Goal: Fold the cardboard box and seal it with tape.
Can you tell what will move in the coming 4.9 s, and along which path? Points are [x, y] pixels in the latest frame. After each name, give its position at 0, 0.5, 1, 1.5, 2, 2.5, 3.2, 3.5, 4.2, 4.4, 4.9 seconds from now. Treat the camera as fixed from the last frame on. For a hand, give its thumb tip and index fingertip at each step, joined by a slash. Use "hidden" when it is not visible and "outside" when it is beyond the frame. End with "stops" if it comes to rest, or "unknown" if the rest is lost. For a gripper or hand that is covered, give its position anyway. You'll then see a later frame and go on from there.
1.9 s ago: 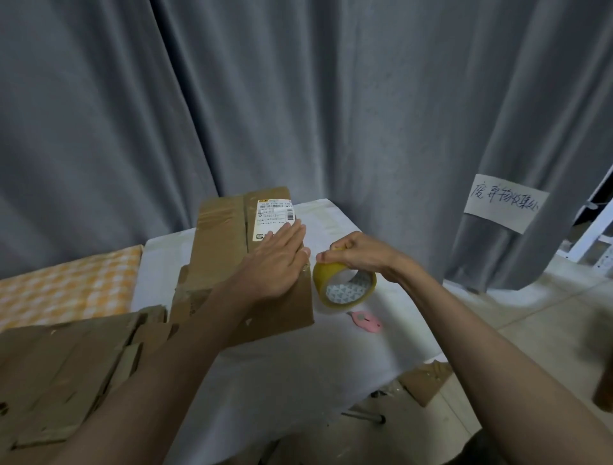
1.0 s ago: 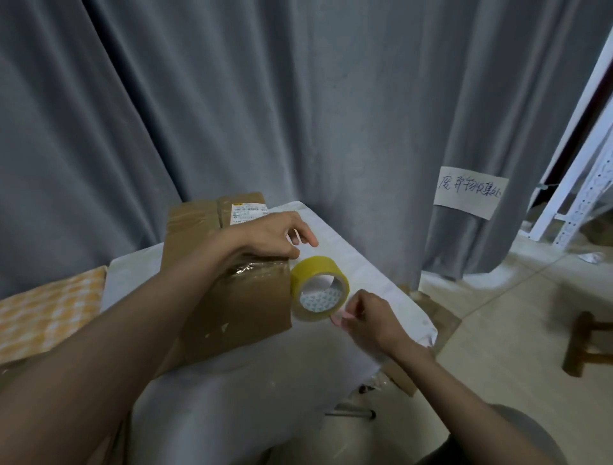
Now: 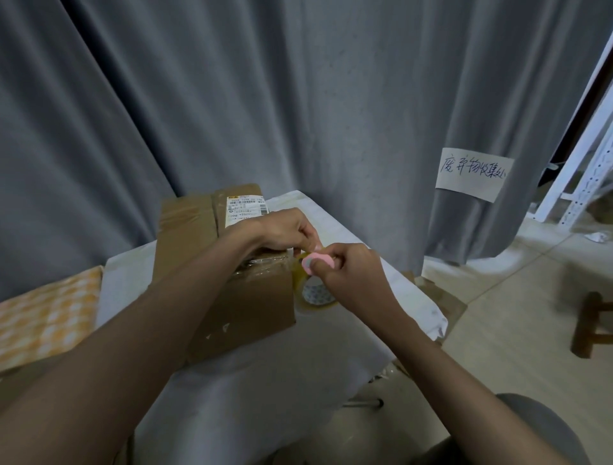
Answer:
yellow tape roll: [317, 282] [322, 278] [319, 279] [324, 277] [333, 266] [341, 270] [353, 264] [347, 271] [341, 288] [335, 290] [335, 290]
small pink box cutter: [318, 264] [354, 328] stops
left hand: [317, 248]/[320, 253] [320, 250]/[321, 252] [312, 250]/[317, 250] [291, 245]/[287, 230] [301, 254]/[290, 241] [293, 239]/[298, 232] [334, 237]/[338, 239] [331, 241]/[328, 242] [213, 244]/[207, 247] [183, 263]/[160, 277] [164, 292]/[144, 302]
right hand: [313, 256]/[319, 256] [350, 329]/[351, 322] [307, 259]/[304, 252] [299, 258]/[296, 256] [296, 253]/[295, 250] [336, 236]/[331, 238] [347, 250]/[354, 241] [344, 261]/[351, 251] [347, 279]/[340, 268] [296, 235]/[303, 252] [264, 250]/[288, 272]

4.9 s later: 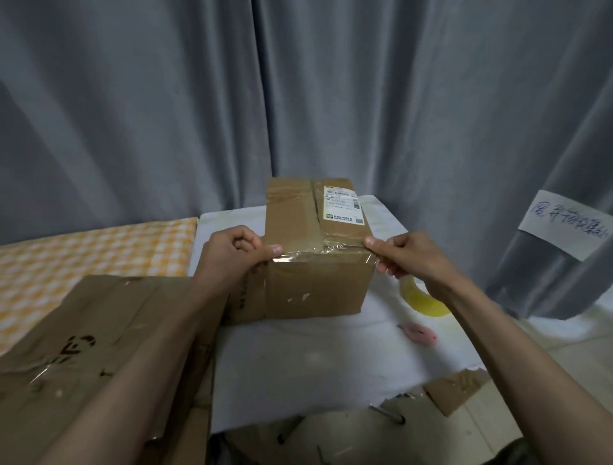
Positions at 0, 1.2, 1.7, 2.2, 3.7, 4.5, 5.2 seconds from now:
large cardboard box with white labels: [314, 249] [309, 248] [309, 247] [319, 248] [324, 214] [313, 182] [321, 226]
left hand: [284, 248]/[261, 252] [315, 258]/[322, 236] [281, 251]/[287, 230] [283, 220]/[272, 217] [280, 196]/[243, 175] [250, 224]/[251, 206] [260, 196]/[252, 201]
right hand: [364, 238]/[376, 263] [349, 255]/[363, 253] [363, 252]/[358, 243] [356, 263]/[352, 247] [390, 182]/[394, 201] [384, 219]/[375, 197] [376, 198]/[385, 218]

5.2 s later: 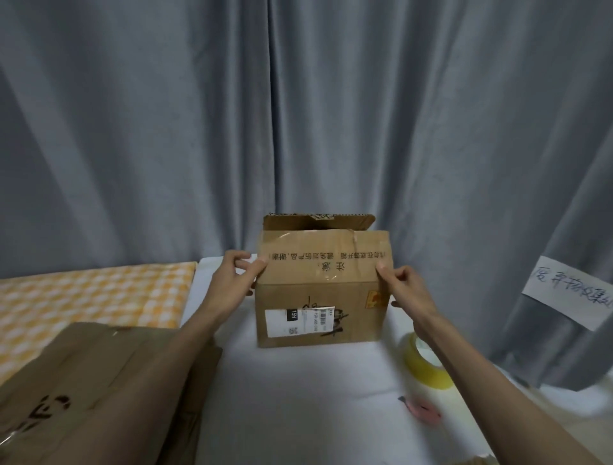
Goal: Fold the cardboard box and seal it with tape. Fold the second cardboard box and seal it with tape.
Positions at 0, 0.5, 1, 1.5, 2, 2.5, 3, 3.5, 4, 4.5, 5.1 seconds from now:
large cardboard box with white labels: [322, 286] [316, 283] [319, 280] [355, 268] [361, 255] stops
small cardboard box: [77, 388] [77, 388] [77, 388] [77, 388] [77, 388] [77, 388] outside outside outside [66, 348] [321, 374]
left hand: [263, 254]/[254, 256] [282, 205]/[288, 224] [293, 243]/[283, 230] [344, 255]/[334, 235] [350, 242]/[341, 226] [200, 279]/[192, 282] [59, 458]/[33, 418] [90, 406]/[70, 375] [136, 320]/[127, 334] [89, 190]/[91, 212] [243, 290]/[255, 289]
right hand: [378, 261]/[386, 280] [368, 264]/[384, 275] [360, 256]/[372, 260] [391, 255]/[393, 245] [392, 241]/[394, 233] [298, 264]/[303, 245] [144, 411]/[149, 414] [128, 366]/[132, 379] [190, 334]/[194, 338] [202, 311]/[206, 300] [364, 295]/[368, 288]

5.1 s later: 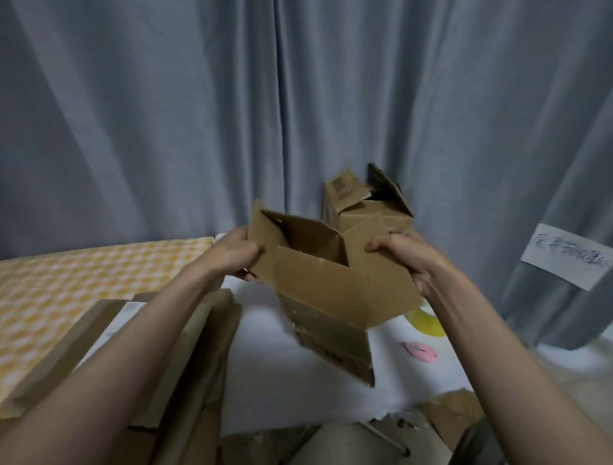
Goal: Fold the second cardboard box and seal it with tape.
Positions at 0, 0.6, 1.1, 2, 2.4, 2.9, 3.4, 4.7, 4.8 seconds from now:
small cardboard box: [326, 288] [323, 292] [317, 291] [319, 317] [321, 326] [328, 325] [326, 322] [323, 329] [324, 329]
left hand: [259, 246]/[269, 245] [274, 246]/[284, 245] [261, 248]/[268, 251] [260, 273]/[265, 272] [257, 301]/[262, 293] [295, 295]/[272, 256] [306, 310]/[295, 271] [328, 355]/[327, 287] [329, 356]/[329, 287]
right hand: [364, 246]/[368, 242] [391, 254]/[389, 253] [381, 247]/[382, 248] [374, 274]/[373, 266] [375, 279]/[374, 270] [379, 279]/[375, 270] [396, 254]/[376, 264] [340, 293]/[332, 275] [351, 285]/[339, 276]

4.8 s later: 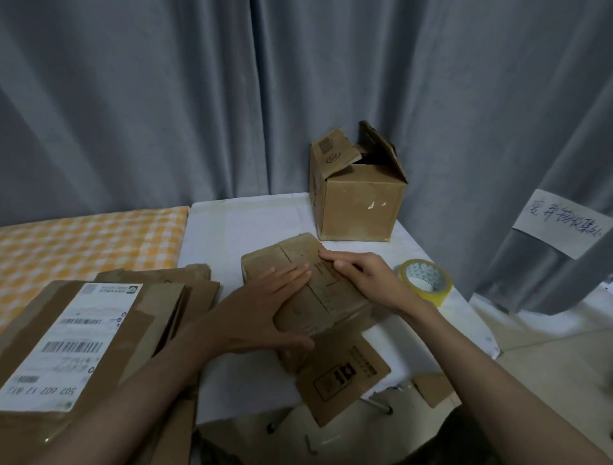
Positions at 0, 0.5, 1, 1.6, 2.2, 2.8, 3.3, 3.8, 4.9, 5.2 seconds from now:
small cardboard box: [308, 305] [308, 301] [301, 303] [298, 304] [295, 306] [291, 300] stops
yellow tape roll: [423, 283] [419, 283] [324, 249] [308, 249] [291, 240] [295, 248] [293, 250] [271, 240] [273, 240] [300, 259]
left hand: [311, 341]/[312, 264] [326, 326]/[312, 261] [324, 328]/[310, 262] [299, 233]/[304, 232] [278, 215]/[281, 221] [272, 217]/[278, 224] [258, 229]/[264, 233] [262, 233]/[260, 241] [251, 245]/[255, 244] [255, 244]/[256, 244]
right hand: [336, 261]/[324, 250] [429, 293]/[418, 284] [324, 250]/[325, 252] [327, 258]/[327, 260] [311, 272]/[321, 256] [318, 250]/[331, 237] [318, 259]/[324, 246] [302, 264]/[309, 241] [310, 257]/[320, 251] [328, 262]/[330, 249]

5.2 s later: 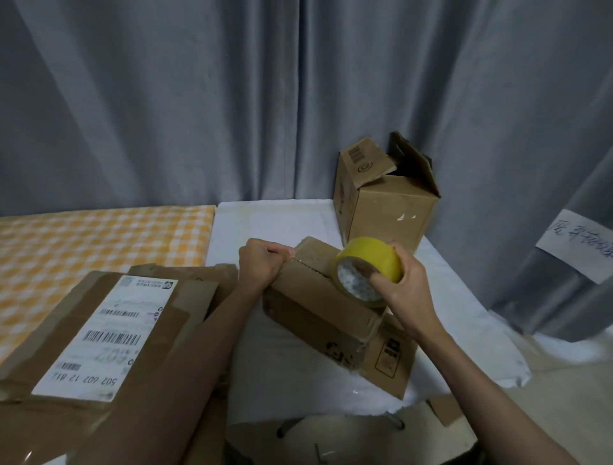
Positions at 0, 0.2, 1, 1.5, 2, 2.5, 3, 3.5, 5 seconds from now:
small cardboard box: [326, 307] [327, 307] [329, 308] [331, 306] [334, 307] [324, 276] stops
yellow tape roll: [367, 271] [365, 270] [372, 275] [433, 322] [416, 347] [373, 331] stops
small pink box cutter: [427, 314] [427, 314] [427, 314] [427, 314] [427, 314] [427, 314] [421, 311] [386, 293] [403, 306]
left hand: [288, 248]/[289, 249] [289, 248]/[294, 239] [319, 288]/[329, 256] [329, 295]/[336, 260] [356, 305]/[360, 272] [327, 303]/[347, 264] [374, 312]/[346, 264] stops
right hand: [368, 272]/[369, 259] [368, 284]/[374, 265] [379, 282]/[380, 270] [421, 306]/[437, 311] [409, 336]/[415, 324] [381, 332]/[386, 336] [421, 312]/[429, 313] [385, 291]/[376, 289] [403, 306]/[400, 303]

